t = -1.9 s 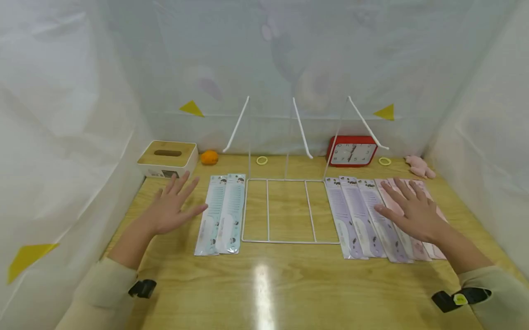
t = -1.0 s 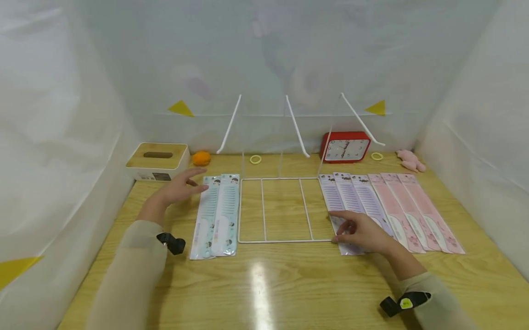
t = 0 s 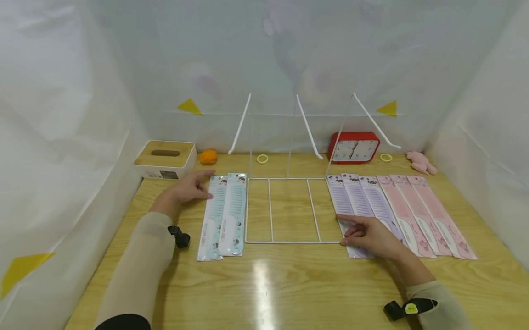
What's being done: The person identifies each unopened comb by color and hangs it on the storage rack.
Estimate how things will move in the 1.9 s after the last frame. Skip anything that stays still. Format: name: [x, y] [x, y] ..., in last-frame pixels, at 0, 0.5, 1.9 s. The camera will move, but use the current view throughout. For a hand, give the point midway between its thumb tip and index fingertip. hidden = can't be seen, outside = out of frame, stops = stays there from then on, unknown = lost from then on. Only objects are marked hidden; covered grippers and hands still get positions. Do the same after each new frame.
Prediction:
packaged mint green comb: [212, 217] [208, 237] [244, 171]
left hand: [216, 184] [198, 191] [236, 123]

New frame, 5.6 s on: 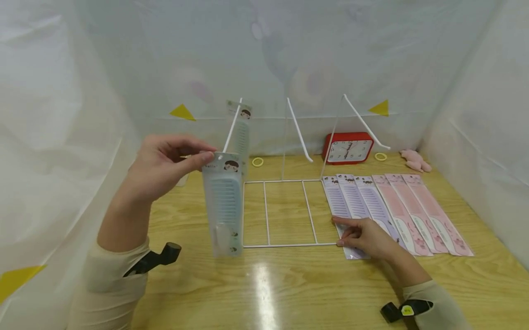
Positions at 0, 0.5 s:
packaged mint green comb: [224, 204] [235, 167]
left hand: [215, 155] [229, 130]

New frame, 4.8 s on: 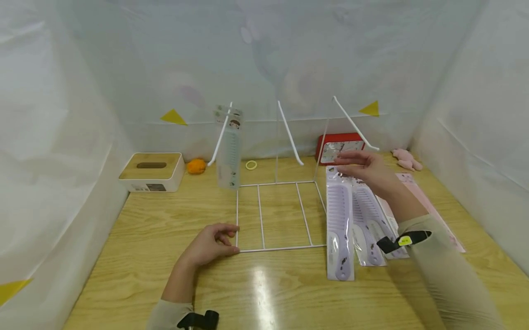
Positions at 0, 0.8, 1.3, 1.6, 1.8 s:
packaged purple comb: [340, 222] [316, 224] [301, 207] [286, 178] [284, 163]
right hand: [341, 164] [326, 170] [304, 156] [296, 131] [290, 118]

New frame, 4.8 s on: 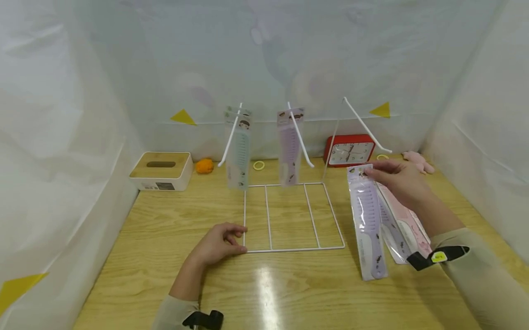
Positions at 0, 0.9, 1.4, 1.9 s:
packaged purple comb: [367, 220] [323, 215] [310, 198] [289, 159]
right hand: [368, 169] [342, 172] [316, 151] [304, 118]

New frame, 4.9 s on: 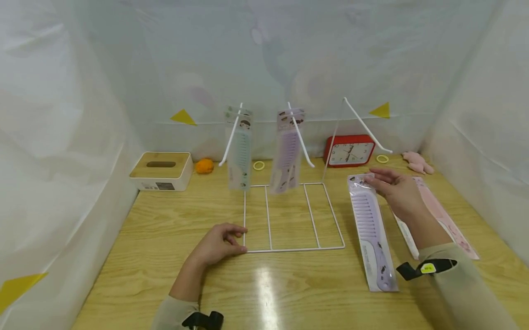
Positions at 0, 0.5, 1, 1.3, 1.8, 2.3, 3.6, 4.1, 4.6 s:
packaged purple comb: [371, 231] [354, 233] [323, 210] [313, 202] [311, 204] [308, 201] [287, 159] stops
right hand: [370, 175] [362, 183] [337, 175] [329, 162] [325, 162] [321, 160] [318, 135] [335, 186] [359, 193]

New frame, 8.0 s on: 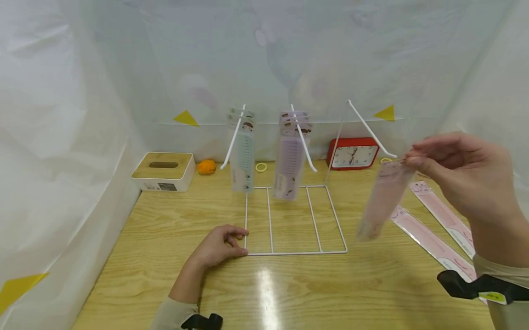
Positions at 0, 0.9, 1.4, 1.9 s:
packaged pink comb: [384, 199] [372, 205] [363, 200] [355, 184]
right hand: [414, 157] [405, 148] [406, 152] [389, 143]

